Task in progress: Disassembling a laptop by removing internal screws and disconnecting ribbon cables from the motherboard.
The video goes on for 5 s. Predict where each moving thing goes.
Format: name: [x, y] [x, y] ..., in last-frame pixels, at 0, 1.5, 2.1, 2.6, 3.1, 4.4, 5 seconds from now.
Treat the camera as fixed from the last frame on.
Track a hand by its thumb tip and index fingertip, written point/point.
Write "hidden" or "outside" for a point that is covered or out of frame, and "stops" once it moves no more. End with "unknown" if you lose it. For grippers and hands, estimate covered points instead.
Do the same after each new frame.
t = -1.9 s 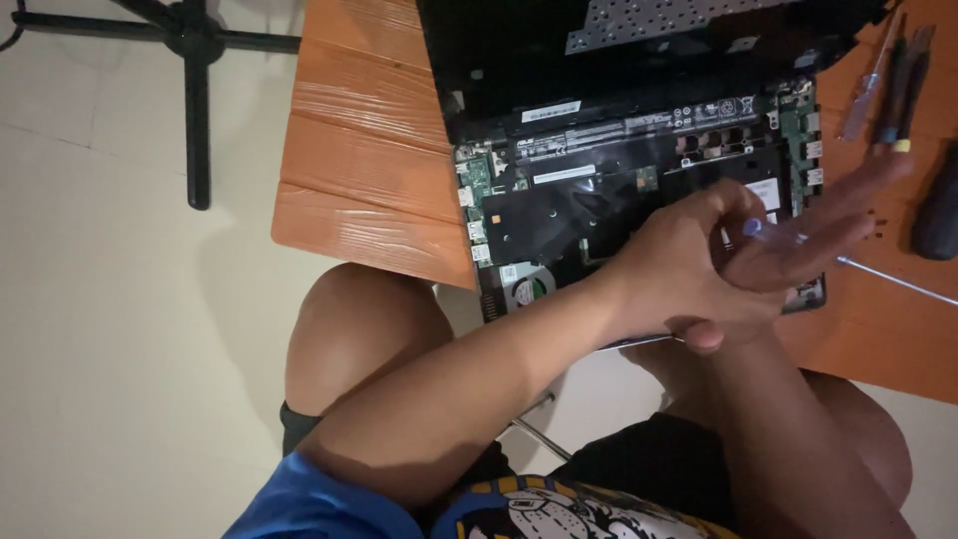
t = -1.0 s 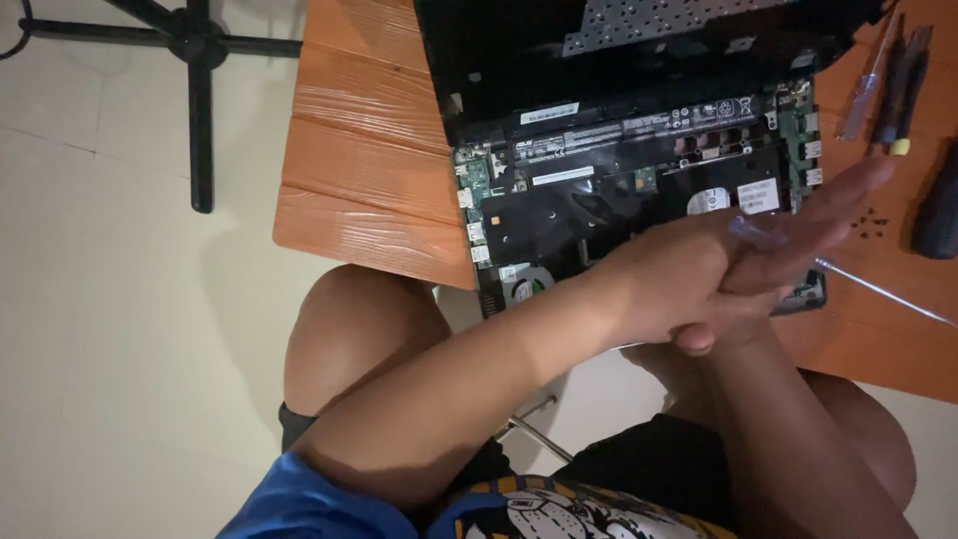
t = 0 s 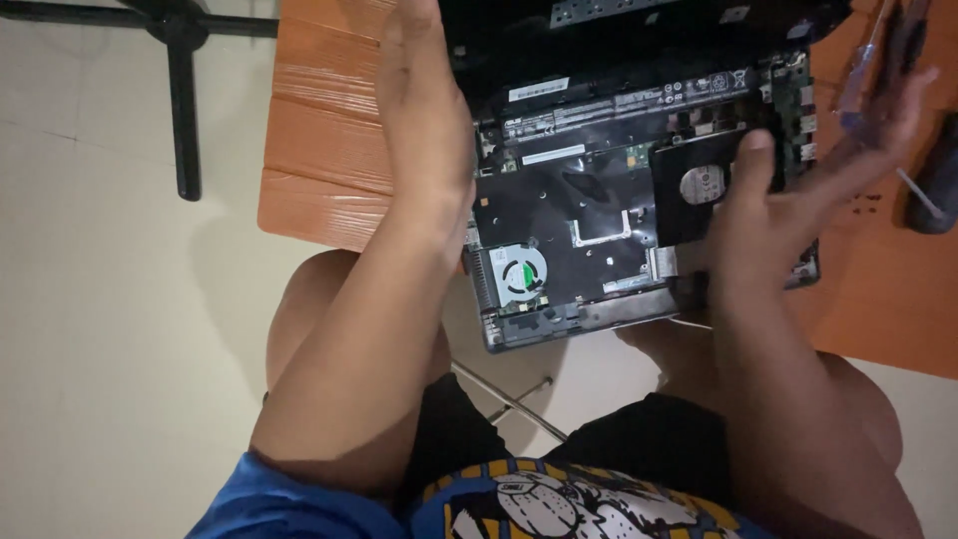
clear purple-handled screwdriver: [891, 162] [748, 199] [704, 211] [751, 188] [760, 184] [762, 198] [752, 203]
black insulating sheet: [566, 202] [566, 202] [566, 202] [566, 202] [584, 182] [600, 194] [604, 179]
right hand: [763, 132]/[907, 100] [688, 200]/[671, 172] [763, 169]/[735, 159] [813, 128]/[785, 146] [819, 132]/[782, 143] [817, 127]/[783, 154] [830, 127]/[759, 163]

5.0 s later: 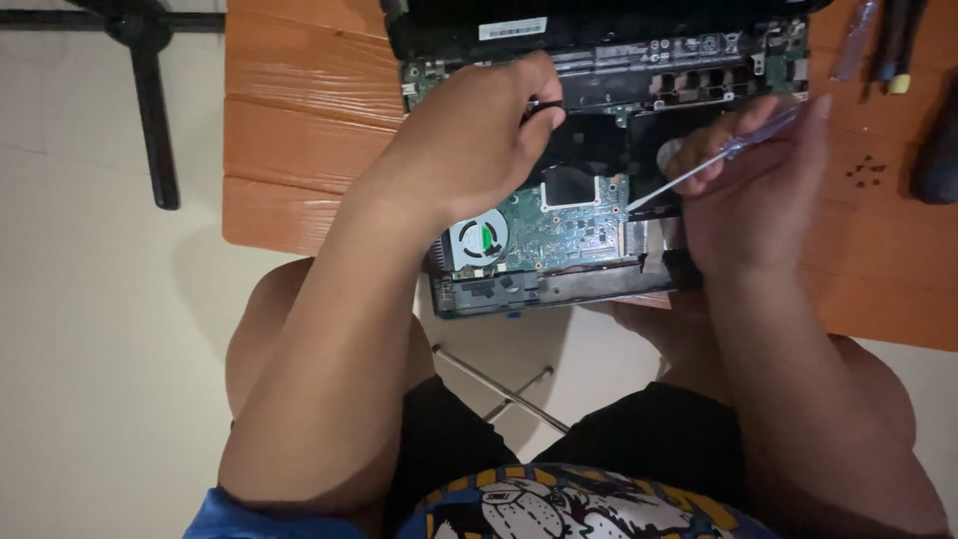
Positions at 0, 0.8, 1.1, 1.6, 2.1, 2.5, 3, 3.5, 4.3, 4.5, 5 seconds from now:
clear purple-handled screwdriver: [721, 154] [654, 179] [902, 105] outside outside [921, 49] stops
black precision screwdriver with yellow cap: [909, 37] [909, 37] [909, 37] [909, 37] [909, 37] [909, 37] [892, 39] [952, 1] outside outside outside
black insulating sheet: [576, 141] [578, 145] [583, 165] [562, 171] [553, 176] [548, 182] [540, 175] stops
left hand: [553, 114]/[551, 104] [552, 111]/[548, 100] [564, 164]/[563, 162] [584, 211]/[568, 170] [610, 217]/[558, 160] [601, 206]/[560, 159] [599, 210]/[564, 159] [597, 212]/[566, 159] [598, 210]/[563, 162] [598, 208]/[562, 160] [592, 209]/[558, 167]
right hand: [818, 100]/[741, 135] [696, 141]/[679, 156] outside outside [941, 36]/outside outside [872, 98]/[894, 105] outside outside outside outside/[954, 136]

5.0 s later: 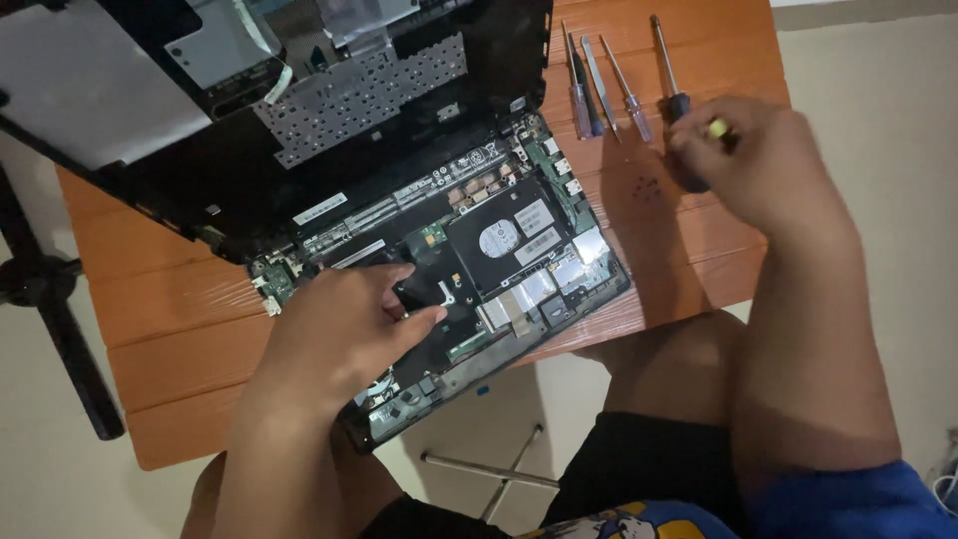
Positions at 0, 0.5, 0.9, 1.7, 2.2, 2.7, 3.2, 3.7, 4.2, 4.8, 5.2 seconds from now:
opened black laptop: [401, 213] [401, 213] [401, 213] [401, 213] [402, 211] [410, 219] [423, 206] [425, 207] [402, 210] stops
black precision screwdriver with yellow cap: [721, 133] [675, 160] [666, 157] [608, 180] [615, 174] [624, 171] [619, 178] [608, 184] [601, 197] [576, 200] [558, 210]
left hand: [436, 309]/[408, 280] [432, 312]/[403, 302] [434, 310]/[402, 313] [431, 297]/[409, 277] [55, 217]/[121, 175] [97, 207]/[155, 162] [143, 203]/[149, 167] [193, 193]/[128, 186] [528, 242]/[497, 178] [528, 246]/[509, 190] [519, 230]/[516, 227]
right hand: [687, 138]/[677, 145] [653, 173]/[656, 188] [651, 176]/[647, 177] [578, 195]/[582, 192] [586, 186]/[591, 179] [593, 179]/[600, 182] [584, 181]/[593, 189] [579, 193]/[586, 192] [574, 208]/[576, 213] [545, 213]/[543, 209] [528, 225]/[524, 219]

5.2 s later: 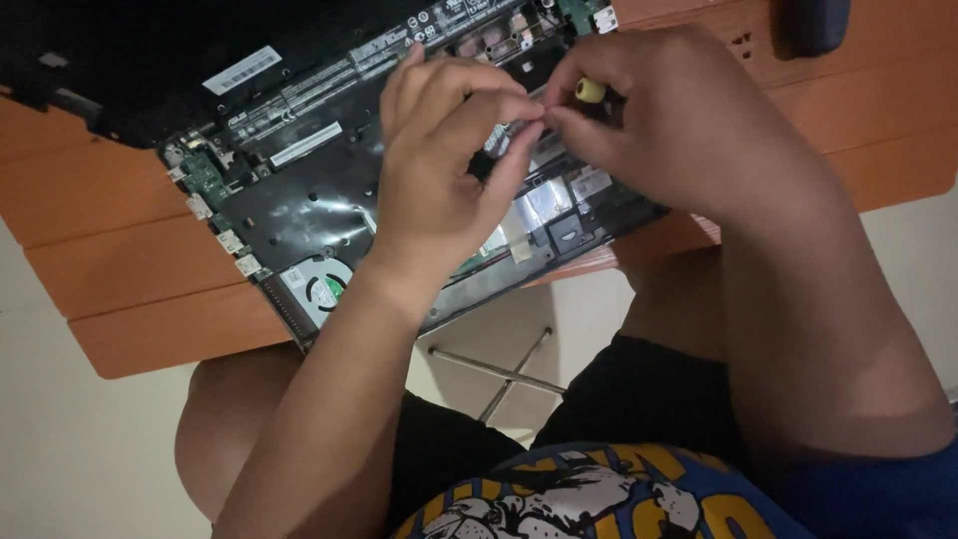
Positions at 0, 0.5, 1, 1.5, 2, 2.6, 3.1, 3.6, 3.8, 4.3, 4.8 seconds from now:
black precision screwdriver with yellow cap: [599, 96] [606, 94] [596, 99] [597, 121] [629, 127] [583, 182] [658, 147] [612, 77] [620, 84] [621, 23] [583, 40]
black drive with white labels: [506, 142] [506, 142] [506, 142] [506, 142] [513, 122] [506, 112] [512, 121] [522, 122] stops
tiny black screw: [545, 114] [533, 115] [515, 107] hidden hidden hidden hidden hidden hidden hidden hidden
left hand: [538, 125]/[534, 119] [527, 122]/[520, 123] [501, 114]/[501, 117] [505, 169]/[505, 130] [497, 188]/[482, 151] [472, 164]/[459, 152] [500, 204]/[475, 150] [520, 186]/[506, 121] [539, 180]/[505, 115] [548, 147]/[511, 53] [555, 143]/[495, 44]
right hand: [553, 117]/[548, 108] [543, 114]/[540, 118] [525, 109]/[523, 92] [561, 136]/[548, 114] [590, 141]/[580, 130] [552, 197]/[550, 184] [595, 169]/[586, 154] [571, 93]/[566, 75] [576, 93]/[571, 75] [573, 53]/[570, 46] [549, 36]/[549, 43]

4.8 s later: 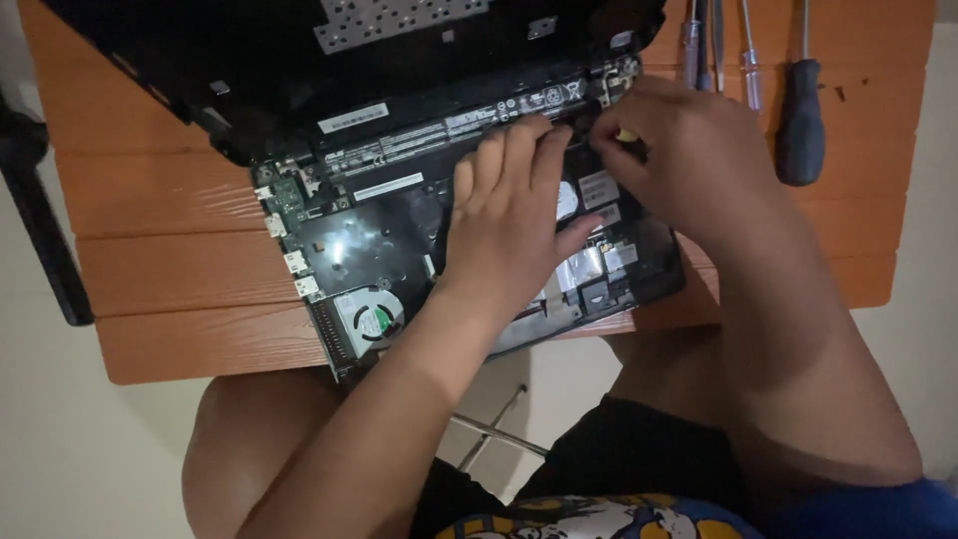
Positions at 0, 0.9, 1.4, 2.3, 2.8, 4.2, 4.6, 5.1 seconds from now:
black precision screwdriver with yellow cap: [633, 142] [653, 166] [749, 190] [716, 152] [715, 154] [713, 161] [707, 146] [717, 141]
left hand: [597, 218]/[564, 132] [584, 186]/[580, 176] [581, 181]/[584, 174] [582, 181]/[581, 176] [583, 181]/[580, 177] [571, 177]/[569, 173] stops
right hand: [606, 134]/[604, 139] [593, 175]/[597, 175] [859, 77]/[734, 135] [823, 120]/[752, 119] [804, 126]/[746, 122] [641, 162]/[659, 154] [638, 158]/[640, 149] [661, 168]/[667, 137]

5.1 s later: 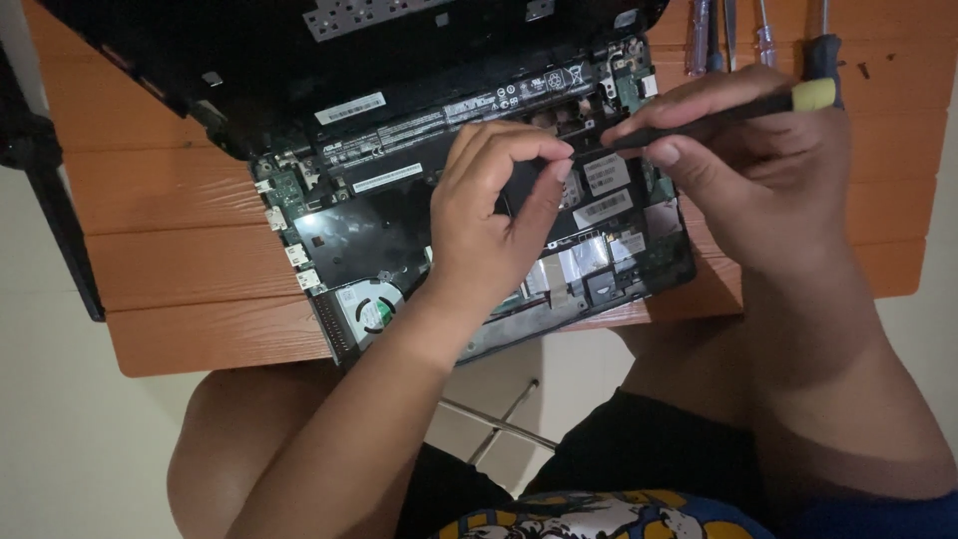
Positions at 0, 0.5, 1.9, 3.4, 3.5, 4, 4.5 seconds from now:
black precision screwdriver with yellow cap: [711, 121] [719, 131] [716, 166] [732, 139] [745, 107] [670, 122] [571, 147]
left hand: [561, 164]/[564, 154] [561, 167]/[565, 157] [572, 173]/[574, 161] [588, 185]/[603, 183] [579, 179]/[600, 179] [541, 147]/[568, 134] [557, 163]/[583, 135]
right hand: [653, 151]/[658, 119] [654, 149]/[667, 124] [605, 184]/[607, 159] [604, 169]/[607, 155] [618, 141]/[617, 134] [696, 123]/[647, 147] [622, 152]/[595, 166]

